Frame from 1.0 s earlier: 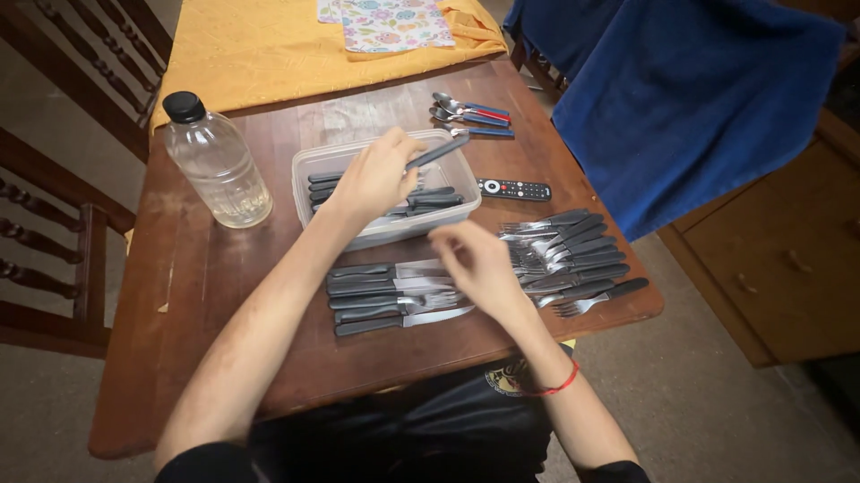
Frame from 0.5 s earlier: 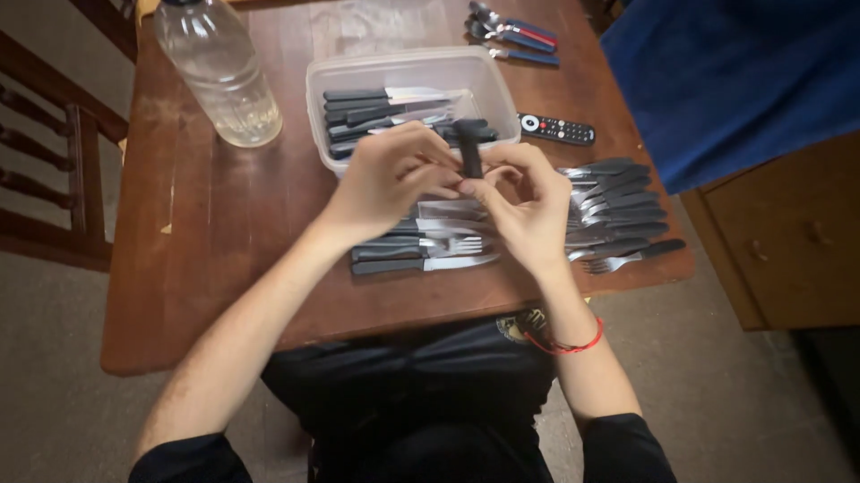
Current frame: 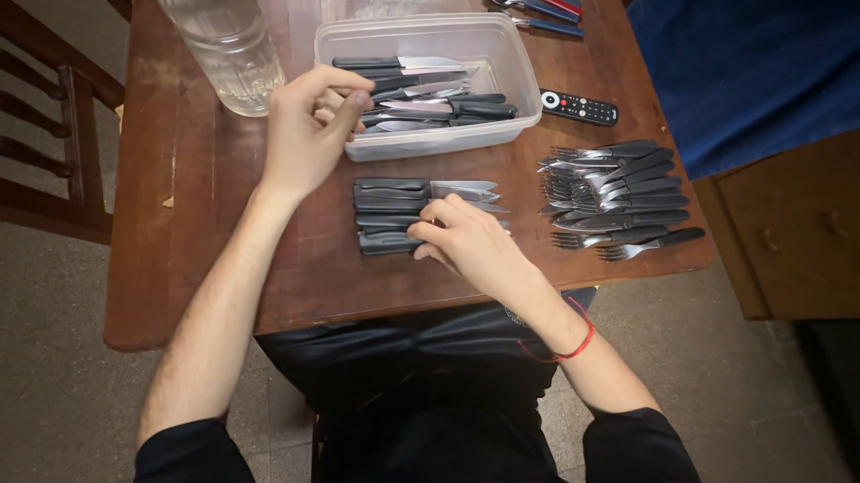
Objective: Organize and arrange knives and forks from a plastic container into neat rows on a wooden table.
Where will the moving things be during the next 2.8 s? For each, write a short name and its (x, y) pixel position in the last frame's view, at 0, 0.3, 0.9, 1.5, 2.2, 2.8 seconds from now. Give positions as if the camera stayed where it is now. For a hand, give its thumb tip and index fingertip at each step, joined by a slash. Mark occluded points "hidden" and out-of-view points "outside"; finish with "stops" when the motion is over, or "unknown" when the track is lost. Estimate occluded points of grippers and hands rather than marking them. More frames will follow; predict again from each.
black-handled knife: hidden hidden (470, 100) (538, 59) (424, 172) (415, 181)
left hand: (363, 90)/(368, 92) (386, 88)/(393, 94) (466, 106)/(461, 100) (532, 84)/(533, 59) (356, 77)/(368, 83) (408, 76)/(422, 84)
right hand: (414, 248)/(419, 236) (417, 248)/(424, 233) (444, 245)/(448, 242) (524, 174)/(531, 167) (435, 179)/(433, 175) (440, 195)/(417, 182)

